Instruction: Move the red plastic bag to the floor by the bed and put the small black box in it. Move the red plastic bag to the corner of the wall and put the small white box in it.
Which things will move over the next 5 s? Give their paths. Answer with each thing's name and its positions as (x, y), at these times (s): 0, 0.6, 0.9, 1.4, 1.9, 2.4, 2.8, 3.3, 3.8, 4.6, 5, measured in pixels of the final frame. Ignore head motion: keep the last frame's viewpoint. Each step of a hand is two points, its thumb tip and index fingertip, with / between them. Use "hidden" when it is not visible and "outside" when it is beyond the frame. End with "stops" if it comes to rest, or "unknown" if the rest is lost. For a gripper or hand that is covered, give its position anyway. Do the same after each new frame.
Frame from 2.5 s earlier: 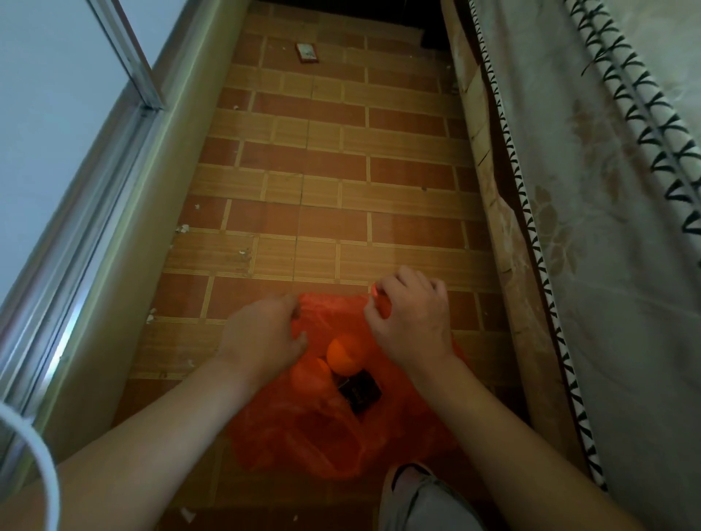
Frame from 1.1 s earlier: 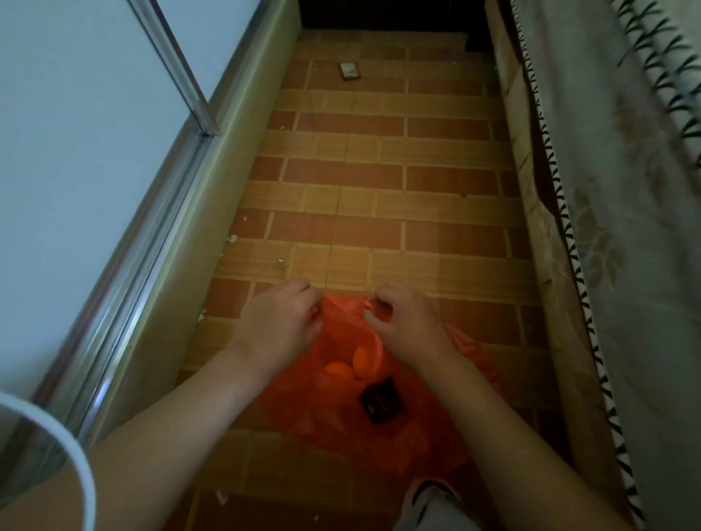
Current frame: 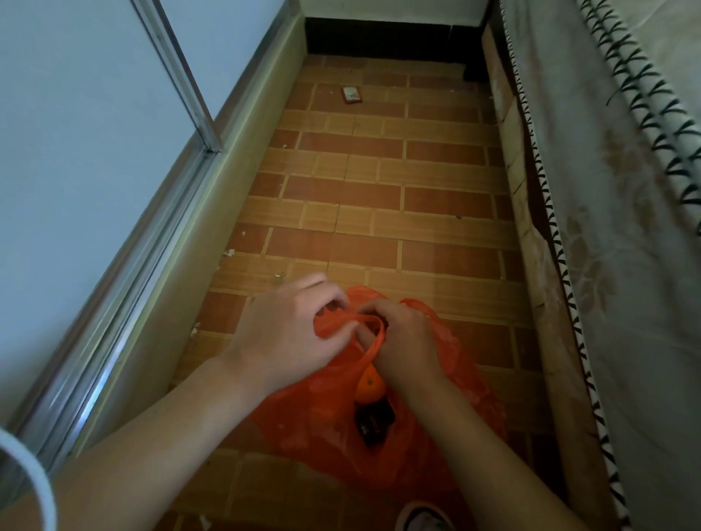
red plastic bag: (372, 400) (376, 405) (383, 396) (378, 405) (387, 318) hidden hidden hidden hidden hidden hidden
left hand: (358, 321)/(349, 307) (361, 339)/(354, 337) (363, 334)/(353, 337) (378, 311)/(363, 314) (349, 271)/(339, 268) unknown
right hand: (361, 328)/(359, 314) (365, 362)/(354, 318) (402, 322)/(416, 293) (379, 336)/(399, 317) (443, 258)/(444, 269) unknown

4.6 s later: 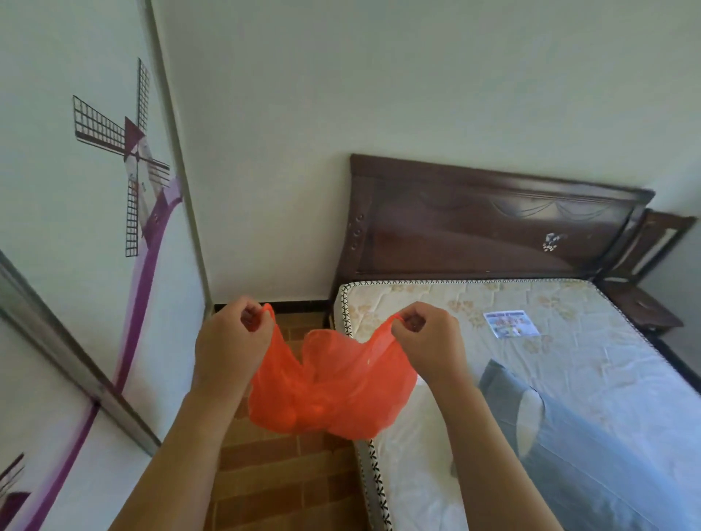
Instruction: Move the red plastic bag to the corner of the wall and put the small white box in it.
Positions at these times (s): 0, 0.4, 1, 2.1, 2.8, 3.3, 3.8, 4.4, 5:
red plastic bag: (331, 385) (319, 325) (290, 247) (289, 244) (284, 290) (286, 314) (287, 331) (287, 345) (283, 365)
left hand: (267, 309)/(264, 315) (253, 270)/(251, 275) (220, 242)/(219, 241) (239, 238)/(237, 238) (262, 308)/(259, 302) (268, 320)/(267, 316) (270, 331)/(277, 315) (277, 351)/(272, 340) (273, 361)/(261, 351)
right hand: (398, 325)/(395, 327) (370, 272)/(368, 273) (319, 218)/(321, 218) (327, 227)/(324, 225) (316, 290)/(316, 287) (308, 308)/(306, 304) (295, 322)/(299, 302) (303, 340)/(299, 337) (291, 362)/(292, 342)

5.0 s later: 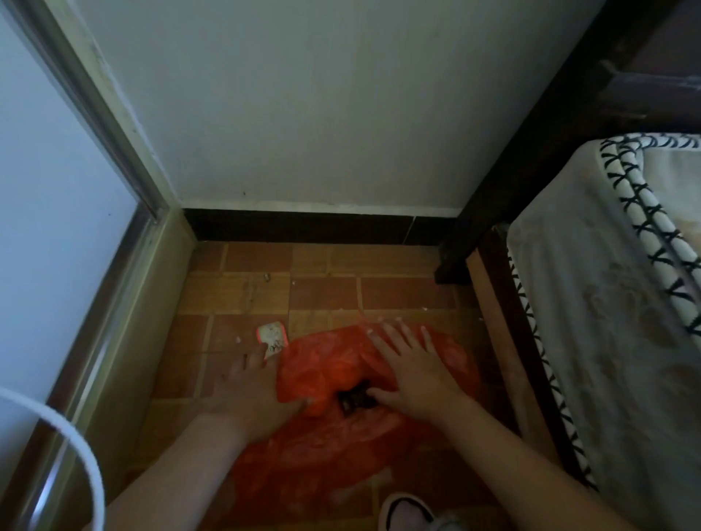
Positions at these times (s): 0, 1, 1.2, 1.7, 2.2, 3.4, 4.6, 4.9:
red plastic bag: (345, 411) (344, 421) (341, 418) (343, 424) stops
small white box with red edges: (272, 338) (272, 338) (272, 338) (272, 338) (272, 338) (274, 342) (332, 440) (332, 440)
left hand: (314, 393)/(280, 345) (307, 423)/(307, 373) (299, 417)/(291, 365) (300, 448)/(300, 371) (314, 434)/(306, 359) (262, 408)/(253, 363) (281, 409)/(280, 381) (286, 404)/(281, 381)
right hand: (369, 390)/(369, 327) (373, 421)/(366, 365) (389, 403)/(393, 355) (389, 461)/(383, 376) (335, 408)/(341, 340) (278, 337)/(266, 324) (375, 410)/(364, 397) (375, 392)/(375, 363)

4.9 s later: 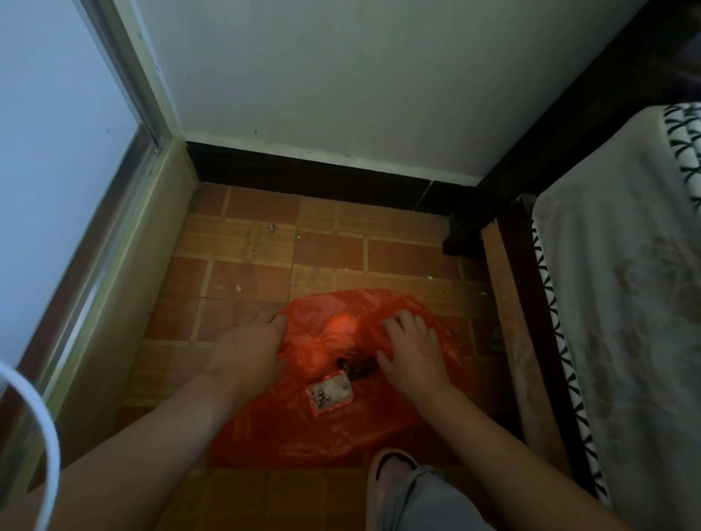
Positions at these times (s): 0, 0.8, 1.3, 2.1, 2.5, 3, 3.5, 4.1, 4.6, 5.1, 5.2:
red plastic bag: (342, 378) (350, 367) (405, 333) hidden hidden hidden hidden hidden hidden hidden hidden
small white box with red edges: (330, 393) (330, 393) (357, 373) hidden hidden hidden hidden hidden hidden hidden hidden
left hand: (291, 352)/(286, 330) (293, 347)/(284, 347) (295, 415)/(296, 416) unknown
right hand: (378, 349)/(381, 321) (383, 333)/(391, 338) (518, 297)/(517, 301) unknown

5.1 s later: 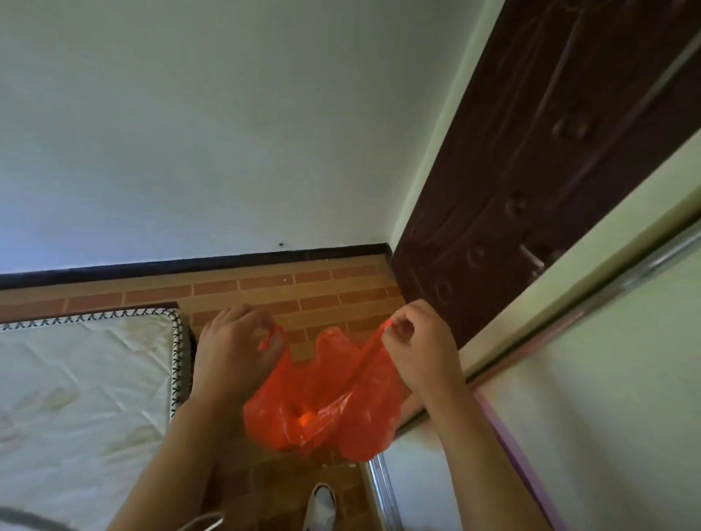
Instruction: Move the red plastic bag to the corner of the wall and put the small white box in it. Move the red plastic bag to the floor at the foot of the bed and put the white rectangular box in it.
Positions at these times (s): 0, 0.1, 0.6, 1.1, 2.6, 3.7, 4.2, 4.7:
red plastic bag: (324, 403) (319, 376) (310, 276) (285, 221) (148, 111) (61, 90) outside outside
left hand: (276, 336)/(273, 335) (268, 314)/(263, 315) (249, 247)/(248, 247) (240, 180)/(238, 183) (86, 96)/(87, 100) outside outside outside
right hand: (388, 330)/(393, 333) (377, 302)/(381, 305) (338, 216)/(341, 217) (312, 161)/(314, 167) (150, 72)/(152, 75) (32, 39)/(32, 38) outside outside

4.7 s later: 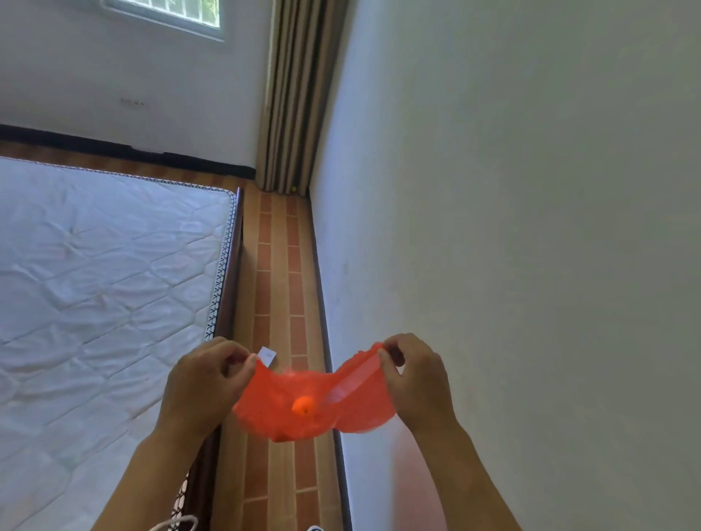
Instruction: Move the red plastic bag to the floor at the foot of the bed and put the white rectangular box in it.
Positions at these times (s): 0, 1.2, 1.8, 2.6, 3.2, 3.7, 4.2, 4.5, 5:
red plastic bag: (315, 402) (318, 343) (308, 341) (292, 365) (289, 394) (291, 405) (286, 404) (288, 405) (291, 395)
small white box with red edges: hidden hidden hidden (289, 367) (288, 380) (287, 389) stops
left hand: (253, 362)/(248, 366) (265, 342)/(262, 342) (275, 342)/(272, 341) (272, 348)/(267, 350) (267, 367)/(271, 369) (281, 392)/(276, 377) (271, 393)/(275, 383) (278, 393)/(272, 380) (267, 401)/(269, 380)
right hand: (382, 349)/(380, 352) (361, 310)/(359, 310) (336, 335)/(335, 334) (312, 346)/(315, 339) (281, 396)/(281, 374) (297, 393)/(289, 376) (304, 388)/(305, 372) (282, 426)/(286, 397) (313, 398)/(313, 376)

